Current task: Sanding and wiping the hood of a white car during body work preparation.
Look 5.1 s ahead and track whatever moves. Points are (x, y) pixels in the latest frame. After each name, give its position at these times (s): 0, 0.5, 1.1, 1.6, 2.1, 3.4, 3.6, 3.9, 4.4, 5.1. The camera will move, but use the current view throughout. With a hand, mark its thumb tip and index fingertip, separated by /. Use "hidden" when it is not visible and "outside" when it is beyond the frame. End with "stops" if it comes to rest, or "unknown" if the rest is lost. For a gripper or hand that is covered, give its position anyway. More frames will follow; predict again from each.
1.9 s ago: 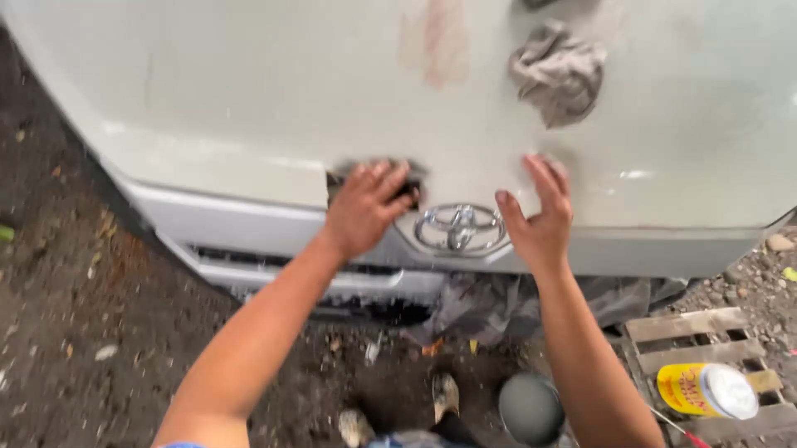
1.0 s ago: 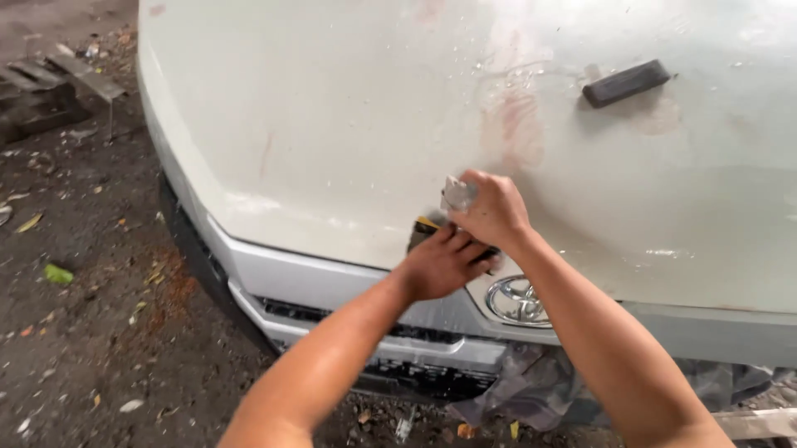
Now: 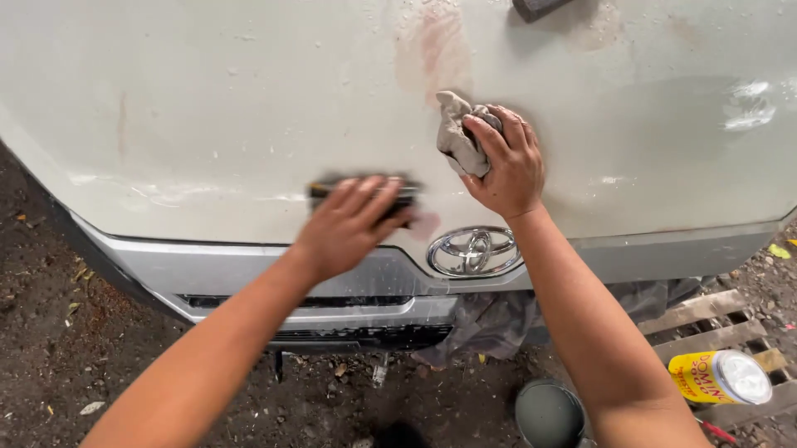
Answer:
crumpled grey rag: (464, 134) (466, 134) (470, 145) (473, 138) (482, 134) (475, 129) (480, 128) (479, 134) (477, 127) (474, 134)
sanding block wrapped in dark sandpaper: (361, 200) (356, 204) (395, 205) (336, 157) (356, 169) (408, 199) (360, 195) (396, 198) (351, 198) (378, 207)
left hand: (393, 230)/(427, 213) (397, 221)/(419, 198) (410, 224)/(429, 206) (396, 190)/(413, 169) (397, 185)/(410, 156) (419, 208)/(428, 186) (392, 223)/(418, 209) (401, 231)/(425, 223) (389, 243)/(410, 229) (399, 255)/(416, 243)
right hand: (464, 165)/(466, 119) (471, 156)/(478, 114) (474, 163)/(476, 123) (479, 167)/(479, 125) (482, 149)/(497, 118) (479, 140)/(494, 113) (478, 140)/(495, 114) (479, 141)/(494, 113) (480, 149)/(490, 115) (478, 149)/(488, 116)

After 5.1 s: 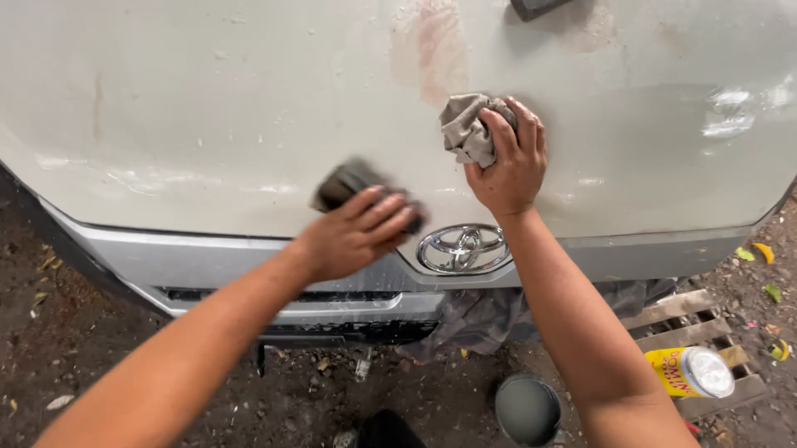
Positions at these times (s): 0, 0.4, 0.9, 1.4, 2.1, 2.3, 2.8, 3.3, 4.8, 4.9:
sanding block wrapped in dark sandpaper: (367, 200) (347, 207) (355, 213) (359, 218) (360, 221) (357, 218) (364, 203) (406, 192) (378, 228) (381, 206)
left hand: (387, 251)/(406, 239) (380, 249)/(403, 234) (381, 253)/(408, 233) (382, 254)/(399, 229) (381, 248)/(394, 219) (387, 254)/(400, 233) (391, 229)/(411, 218) (409, 230)/(428, 218) (408, 260)/(418, 235) (408, 250)/(423, 228)

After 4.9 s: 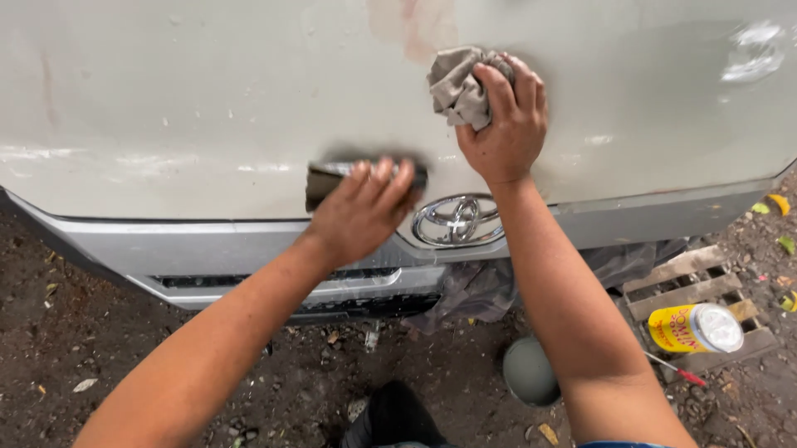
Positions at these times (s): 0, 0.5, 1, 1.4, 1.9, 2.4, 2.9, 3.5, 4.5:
crumpled grey rag: (462, 86) (460, 87) (459, 89) (458, 94) (462, 93) (466, 97) stops
sanding block wrapped in dark sandpaper: (365, 184) (370, 199) (361, 191) (362, 211) (383, 194) (352, 173) (309, 190) (391, 170) (322, 192)
left hand: (397, 229)/(411, 204) (399, 215)/(406, 192) (395, 235)/(411, 211) (390, 247)/(409, 224) (405, 207)/(421, 182) (397, 207)/(420, 181) (356, 220)/(375, 200) (405, 211)/(426, 195) (365, 231)/(386, 216)

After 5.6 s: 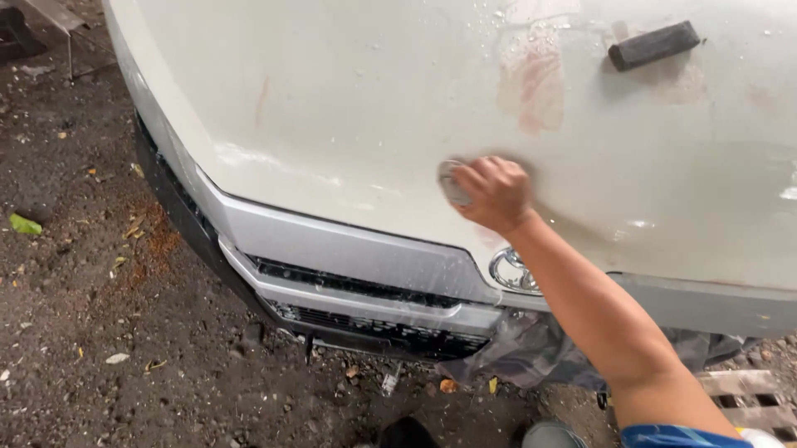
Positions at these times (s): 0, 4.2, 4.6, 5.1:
crumpled grey rag: (458, 182) outside (691, 170) outside
right hand: (452, 182)/(461, 171) outside (684, 200)/(698, 184) outside

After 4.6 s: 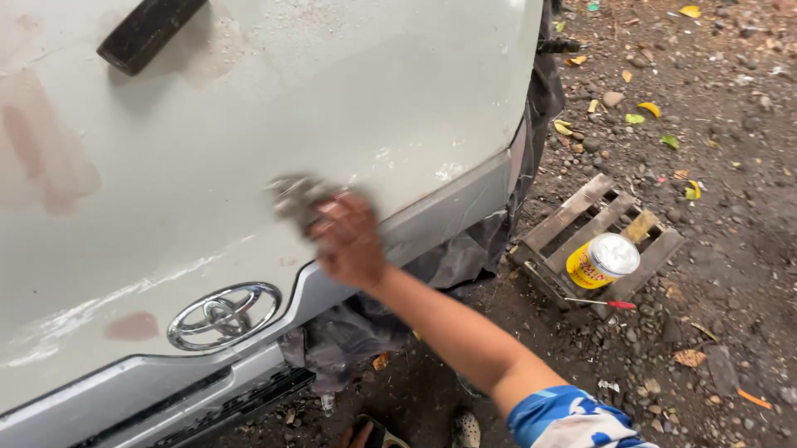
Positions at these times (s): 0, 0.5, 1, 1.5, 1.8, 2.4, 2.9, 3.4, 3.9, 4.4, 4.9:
crumpled grey rag: (303, 203) (487, 172) (506, 159) (277, 141) (232, 199) (4, 175) (128, 134) (128, 118) (129, 123) outside (109, 99)
sanding block wrapped in dark sandpaper: hidden (349, 429) outside (379, 444) outside (57, 269) outside outside outside outside outside
right hand: (322, 235)/(320, 213) (478, 205)/(477, 189) (525, 171)/(525, 137) (288, 124)/(279, 89) (245, 240)/(204, 188) (25, 186)/outside (132, 147)/(110, 125) (145, 140)/(114, 111) (137, 141)/(113, 111) outside (116, 120)/(93, 95)

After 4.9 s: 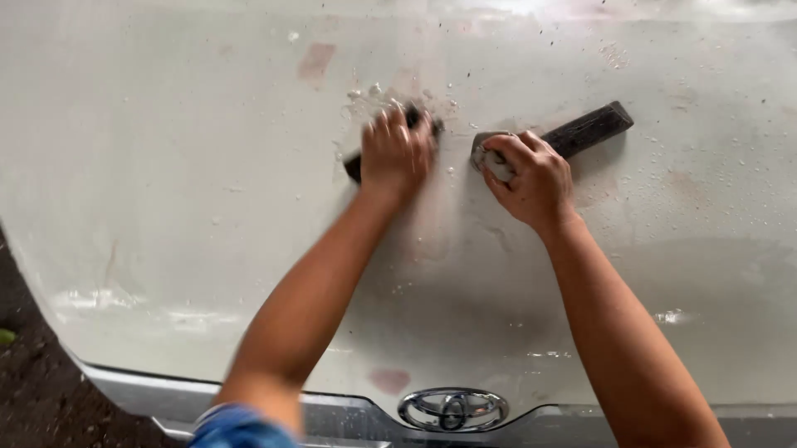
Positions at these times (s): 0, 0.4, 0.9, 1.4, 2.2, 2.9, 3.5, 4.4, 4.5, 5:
crumpled grey rag: (494, 157) (506, 154) (506, 150) (513, 152) (512, 148) (512, 145) (384, 155) (443, 179) (444, 170) (238, 174)
sanding block wrapped in dark sandpaper: (391, 143) (415, 140) (421, 154) (434, 183) (405, 152) (474, 241) (478, 278) (444, 235) (440, 217) (430, 179)
left hand: (422, 153)/(416, 127) (441, 148)/(431, 121) (436, 156)/(428, 126) (444, 179)/(441, 146) (435, 160)/(426, 132) (496, 233)/(497, 201) (409, 157)/(374, 135) (429, 180)/(426, 176) (429, 171)/(424, 169) (273, 194)/(243, 159)
right hand: (483, 172)/(487, 150) (497, 166)/(504, 143) (497, 167)/(504, 143) (502, 163)/(508, 142) (502, 162)/(509, 140) (503, 153)/(510, 135) (462, 143)/(429, 120) (395, 218)/(405, 193) (397, 213)/(417, 187) (413, 191)/(412, 162)

